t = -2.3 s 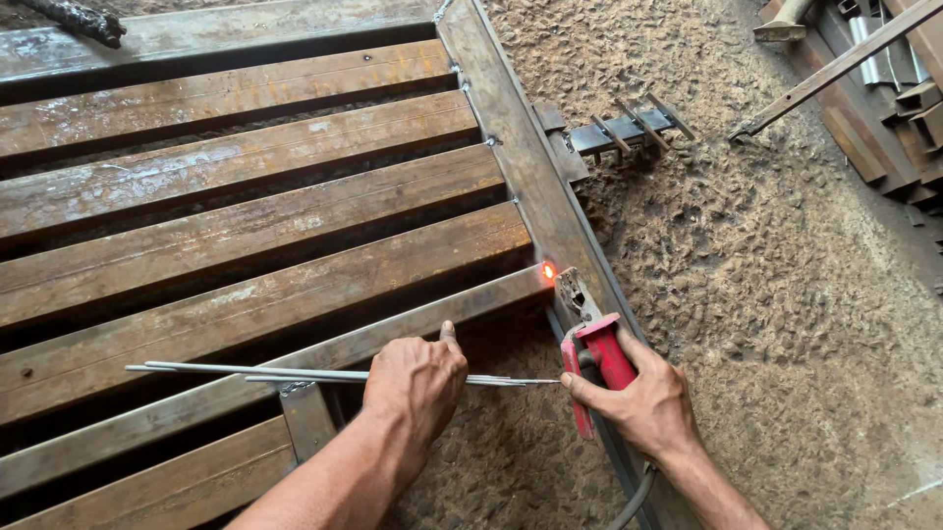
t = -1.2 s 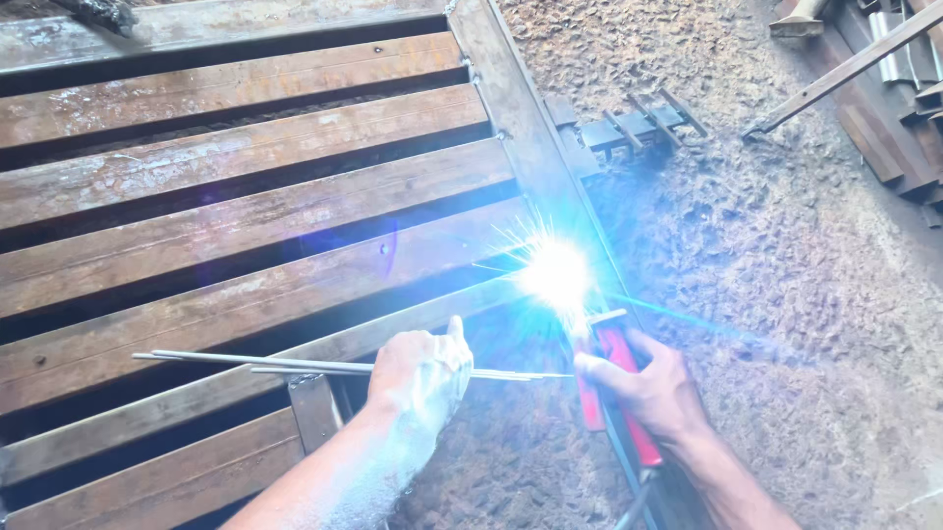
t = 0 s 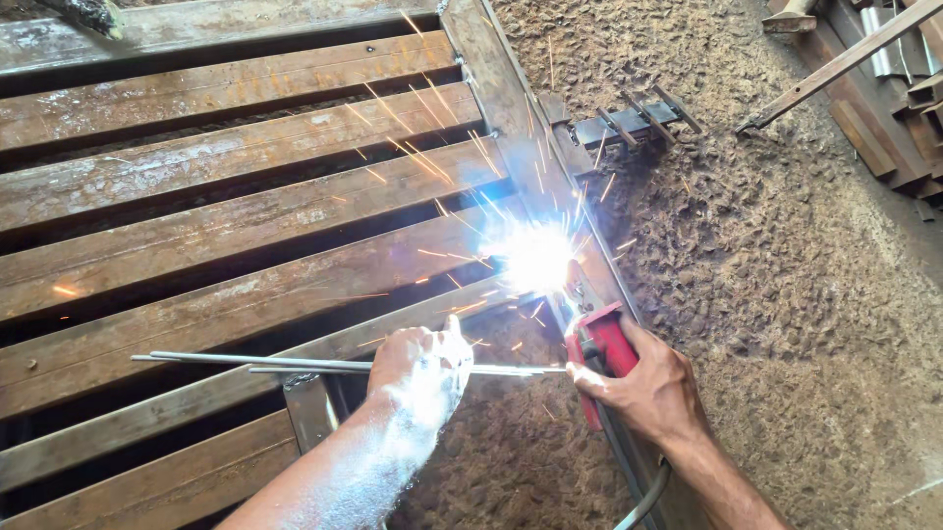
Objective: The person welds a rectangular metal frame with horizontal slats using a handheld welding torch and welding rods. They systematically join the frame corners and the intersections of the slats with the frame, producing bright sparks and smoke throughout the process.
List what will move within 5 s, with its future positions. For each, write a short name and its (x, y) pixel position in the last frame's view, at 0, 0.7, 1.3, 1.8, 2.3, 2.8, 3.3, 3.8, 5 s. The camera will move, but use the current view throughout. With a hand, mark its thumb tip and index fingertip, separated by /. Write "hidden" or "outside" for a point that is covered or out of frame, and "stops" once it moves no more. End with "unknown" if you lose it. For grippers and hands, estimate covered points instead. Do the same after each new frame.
red welding electrode holder: (606, 346) (641, 352) (578, 393) (530, 436) (542, 445) (540, 473) (550, 477) (559, 468) (559, 501)
bunch of welding rods: (348, 367) (350, 372) (416, 405) (394, 434) (349, 429) (362, 432) (290, 452) (323, 456) (291, 434)
single welding rod: hidden hidden hidden hidden hidden hidden hidden (460, 394) (440, 409)
left hand: (441, 362)/(445, 324) (447, 369)/(442, 334) (464, 386)/(470, 408) (417, 455)/(413, 479) (412, 397)/(411, 422) (393, 426)/(395, 447) (376, 405)/(382, 399) (370, 439)/(396, 416) (344, 407)/(378, 416)
right hand: (576, 376)/(634, 317) (645, 346)/(633, 322) (564, 435)/(584, 408) (525, 474)/(556, 434) (539, 476)/(561, 423) (539, 485)/(536, 484) (566, 492)/(529, 486) (575, 473)/(539, 477) (586, 527)/(532, 496)

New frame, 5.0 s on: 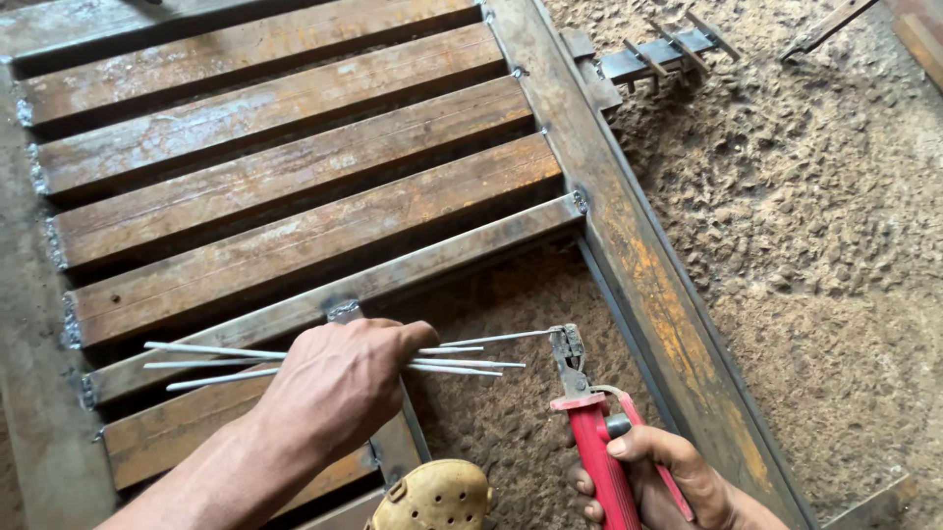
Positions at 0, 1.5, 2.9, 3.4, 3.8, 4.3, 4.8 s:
red welding electrode holder: (589, 427) (729, 297) outside (681, 92) (626, 72) (622, 157) (632, 165)
bunch of welding rods: (336, 362) (298, 231) (212, 107) (286, 135) (292, 159) (286, 157) (294, 156)
single welding rod: (471, 342) (542, 183) outside outside outside (528, 48) (537, 68)
left hand: (382, 338)/(414, 350) (352, 208)/(366, 208) (320, 103)/(319, 106) (366, 108)/(368, 87) (379, 110)/(370, 96) (364, 109)/(367, 102) (362, 111)/(367, 94)
right hand: (616, 448)/(563, 425) (682, 304)/(784, 229) (658, 92)/outside (646, 110)/(656, 86) (596, 102)/(624, 60) (602, 167)/(596, 146) (604, 166)/(598, 157)

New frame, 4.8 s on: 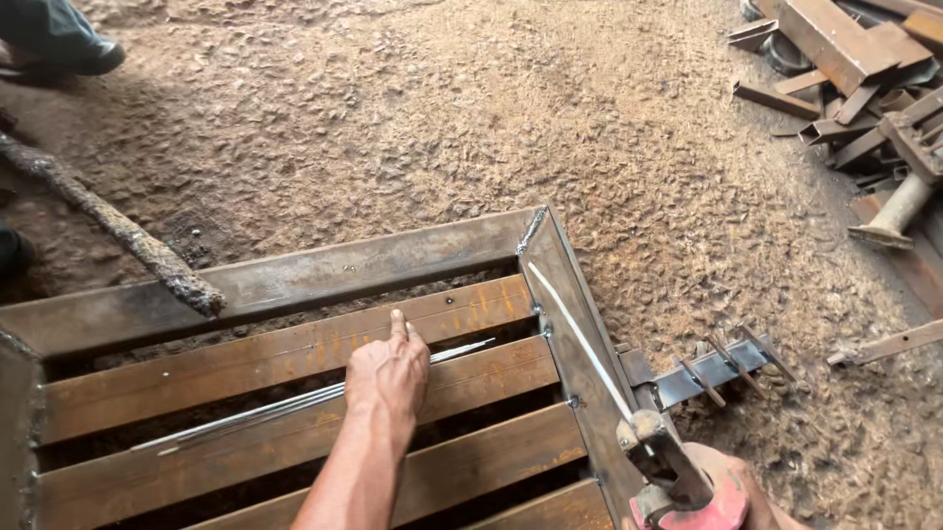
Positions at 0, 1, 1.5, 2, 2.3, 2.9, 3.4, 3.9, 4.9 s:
red welding electrode holder: (684, 486) (716, 460) (663, 482) (739, 452) (680, 488) (666, 478) (666, 477) (681, 477) (683, 471)
single welding rod: (582, 339) (608, 310) (567, 351) (626, 304) (583, 343) (576, 352) (577, 354) (581, 341) (584, 340)
left hand: (396, 350)/(403, 323) (401, 349)/(406, 322) (404, 362)/(405, 355) (404, 348)/(404, 320) (413, 352)/(404, 324) (407, 347)/(396, 317) (411, 346)/(398, 321) (407, 343)/(409, 329) (408, 350)/(408, 327)
right hand: (655, 487)/(643, 451) (653, 476)/(684, 431) (638, 492)/(633, 455) (665, 469)/(671, 418) (660, 510)/(636, 459) (653, 492)/(646, 453) (654, 507)/(649, 450) (671, 503)/(648, 459) (663, 485)/(661, 433)

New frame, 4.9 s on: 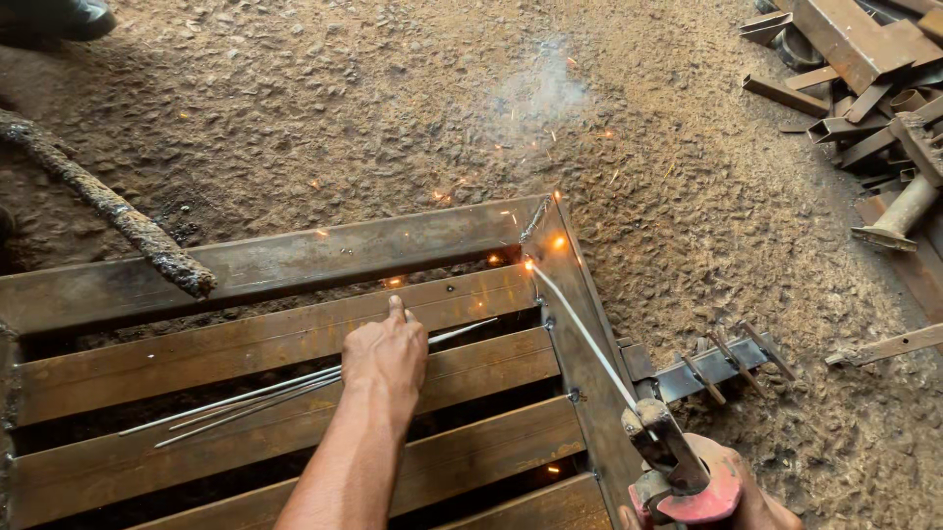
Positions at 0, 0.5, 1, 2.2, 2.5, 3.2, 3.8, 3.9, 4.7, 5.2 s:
left hand: (404, 338)/(405, 314) (405, 329)/(398, 305) (404, 327)/(397, 315) (400, 344)/(403, 308) (411, 331)/(403, 315) (401, 339)/(402, 306) (398, 349)/(401, 308) (399, 351)/(402, 307) (401, 337)/(401, 312) (401, 375)/(399, 308)
right hand: (661, 481)/(660, 429) (632, 465)/(636, 427) (653, 495)/(689, 445) (626, 496)/(673, 443) (648, 498)/(680, 440) (643, 497)/(683, 446) (633, 494)/(680, 438) (633, 494)/(680, 437) (648, 502)/(691, 447) (638, 502)/(688, 446)

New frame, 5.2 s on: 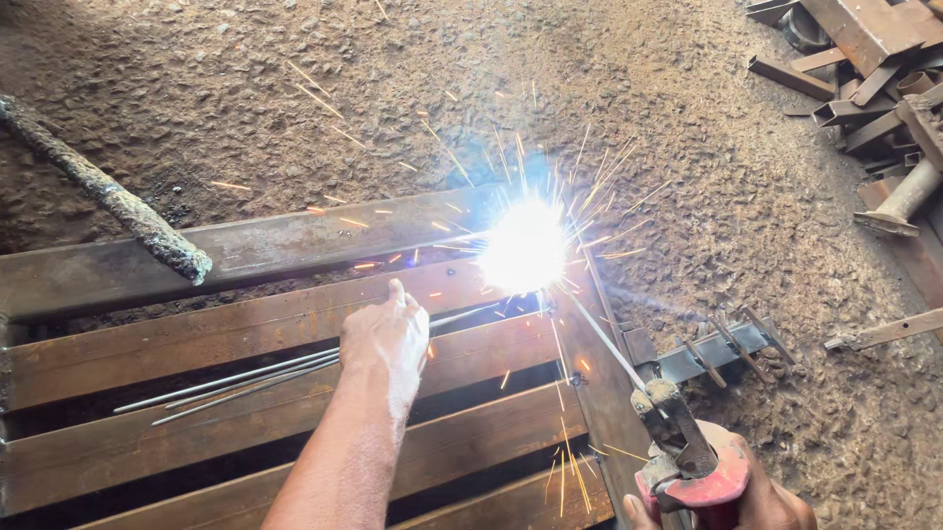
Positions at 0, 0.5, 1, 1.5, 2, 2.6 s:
left hand: (400, 359)/(398, 292) (409, 340)/(406, 311) (401, 340)/(394, 287) (404, 320)/(401, 289) (398, 328)/(398, 292) (398, 331)/(394, 302)

